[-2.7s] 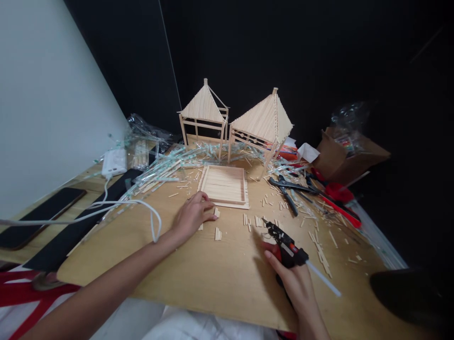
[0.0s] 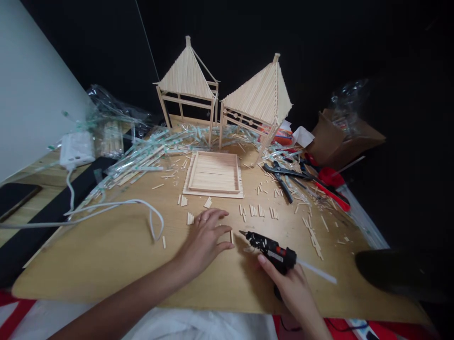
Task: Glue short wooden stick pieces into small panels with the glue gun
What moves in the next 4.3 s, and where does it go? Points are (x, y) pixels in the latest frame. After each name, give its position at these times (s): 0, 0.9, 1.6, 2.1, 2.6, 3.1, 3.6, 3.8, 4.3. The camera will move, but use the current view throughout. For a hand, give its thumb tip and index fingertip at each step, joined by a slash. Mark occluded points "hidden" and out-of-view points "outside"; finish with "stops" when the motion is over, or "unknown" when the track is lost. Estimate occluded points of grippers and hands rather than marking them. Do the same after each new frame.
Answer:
black hot glue gun: (273, 252) (268, 256) (264, 254) stops
right hand: (262, 255)/(258, 252) (257, 263)/(254, 258) (251, 254)/(251, 263) (252, 252)/(251, 255) (252, 254)/(252, 267) (251, 251)/(251, 263) (250, 252)/(249, 262) (251, 254)/(251, 267) (251, 252)/(253, 269)

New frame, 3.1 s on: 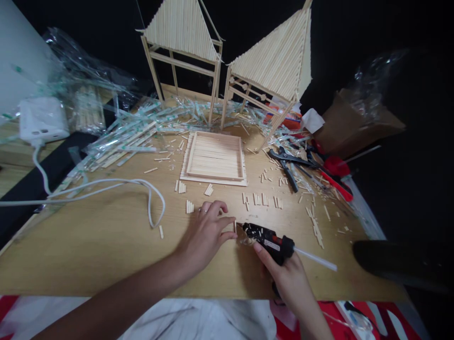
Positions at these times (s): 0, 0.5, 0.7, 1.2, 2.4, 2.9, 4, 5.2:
black hot glue gun: (270, 243) (269, 245) (271, 247) (269, 243) (271, 250) (271, 248) (278, 250) (270, 243)
right hand: (257, 244)/(255, 254) (257, 245)/(254, 253) (258, 247)/(255, 258) (256, 244)/(257, 260) (258, 254)/(253, 260) (259, 249)/(256, 260) (268, 256)/(266, 267) (258, 244)/(263, 265)

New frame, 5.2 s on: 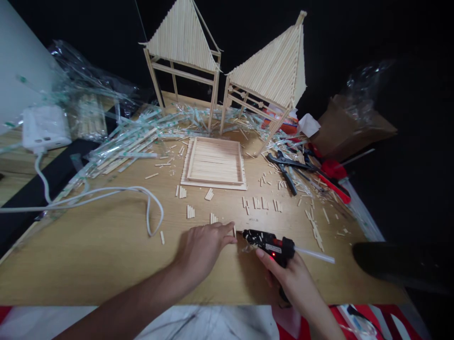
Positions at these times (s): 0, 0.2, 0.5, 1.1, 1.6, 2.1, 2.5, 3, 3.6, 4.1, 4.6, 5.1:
black hot glue gun: (271, 246) (287, 235) (260, 202) (256, 199) (253, 227) (254, 227) (254, 227) (252, 230) (272, 244) (270, 245) (271, 246) (273, 255)
short wooden stick piece: (246, 209) (246, 209) (244, 213) (241, 223) (237, 232) stops
left hand: (235, 241)/(234, 225) (236, 240)/(235, 227) (235, 240)/(235, 228) (234, 239)/(234, 225) (232, 239)/(228, 235) (233, 238)/(229, 236) (232, 238)/(231, 233) (231, 238)/(226, 238) (235, 240)/(234, 225) stops
right hand: (259, 249)/(265, 270) (268, 240)/(269, 244) (250, 212)/(253, 205) (248, 208)/(252, 205) (241, 237)/(247, 232) (242, 239)/(249, 235) (242, 237)/(245, 233) (243, 238)/(246, 235) (260, 249)/(259, 246) (259, 252)/(257, 255) (260, 251)/(259, 263) (262, 259)/(264, 275)

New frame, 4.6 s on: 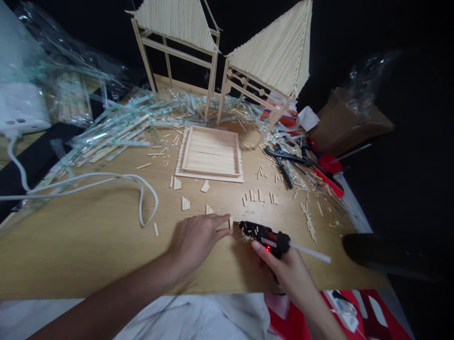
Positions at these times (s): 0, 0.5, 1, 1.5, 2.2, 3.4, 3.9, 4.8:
black hot glue gun: (266, 237) (269, 246) (265, 236) (267, 240) (257, 199) (248, 221) stops
short wooden stick piece: (243, 202) (243, 202) (243, 202) (243, 202) (244, 202) (234, 224) stops
left hand: (231, 231)/(230, 216) (231, 231)/(230, 216) (231, 231)/(230, 217) (230, 231)/(230, 216) (232, 231)/(229, 217) (229, 230)/(222, 229) (229, 231)/(227, 221) (229, 230)/(225, 227)
right hand: (255, 242)/(254, 253) (257, 250)/(259, 265) (254, 240)/(257, 256) (256, 244)/(261, 266) (251, 207)/(252, 203) (241, 229)/(244, 226) (242, 229)/(248, 227) (240, 228)/(244, 226)

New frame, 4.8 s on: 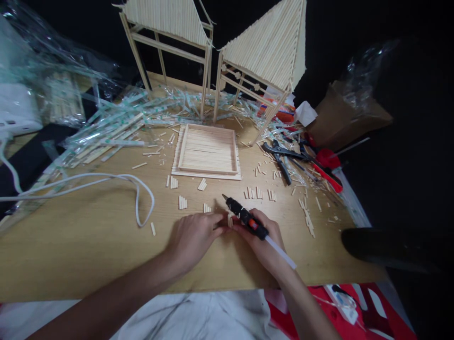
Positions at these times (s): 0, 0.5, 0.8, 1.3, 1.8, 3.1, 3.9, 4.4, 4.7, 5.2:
black hot glue gun: (248, 219) (272, 243) (267, 244) (268, 244) (267, 240) (255, 192) (248, 222) stops
short wooden stick piece: (245, 195) (245, 195) (245, 195) (245, 195) (245, 195) (246, 195) (235, 223) stops
left hand: (227, 228)/(223, 225) (230, 228)/(227, 214) (228, 228)/(227, 214) (228, 229)/(227, 214) (228, 228)/(227, 214) (227, 229)/(226, 214) (226, 230)/(220, 226) (227, 230)/(226, 218) stops
right hand: (237, 226)/(242, 224) (257, 249)/(259, 255) (255, 249)/(254, 253) (255, 248)/(257, 258) (254, 244)/(261, 266) (251, 199)/(254, 197) (238, 229)/(245, 225) (242, 226)/(247, 226) stops

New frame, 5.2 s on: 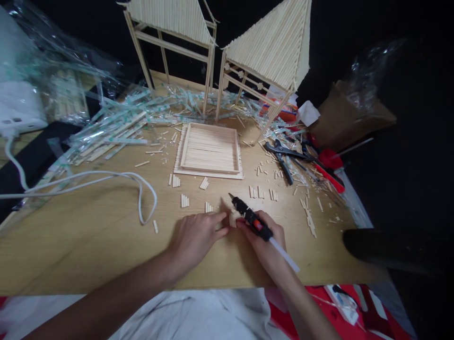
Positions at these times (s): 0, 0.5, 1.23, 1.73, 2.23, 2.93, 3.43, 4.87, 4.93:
black hot glue gun: (253, 219) (292, 215) (288, 216) (288, 218) (288, 217) (288, 216) (290, 217) (294, 214) (294, 215)
short wooden stick piece: (231, 219) (230, 220) (230, 219) (229, 218) (227, 184) (223, 191) (221, 187) hidden hidden
short wooden stick piece: (232, 220) (232, 220) (231, 220) (231, 219) (230, 185) (225, 192) (223, 188) hidden hidden
short wooden stick piece: (233, 221) (233, 221) (234, 221) (232, 220) (232, 185) (227, 192) (224, 188) hidden hidden
short wooden stick piece: (236, 222) (235, 222) (235, 222) (235, 221) (234, 186) (228, 192) (226, 189) hidden hidden
left hand: (229, 229)/(226, 215) (233, 228)/(228, 213) (231, 227)/(228, 214) (232, 228)/(227, 215) (230, 192)/(225, 178) (226, 195)/(229, 182) (221, 194)/(223, 181) (251, 198)/(251, 192) (253, 198)/(251, 194)
right hand: (243, 223)/(246, 223) (270, 223)/(268, 223) (268, 225)/(268, 225) (269, 227)/(272, 229) unknown

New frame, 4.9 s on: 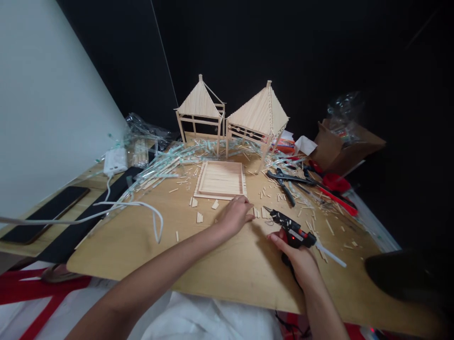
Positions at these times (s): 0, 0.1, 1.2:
left hand: (254, 217)/(254, 212) (256, 217)/(255, 214) (252, 257)/(247, 232)

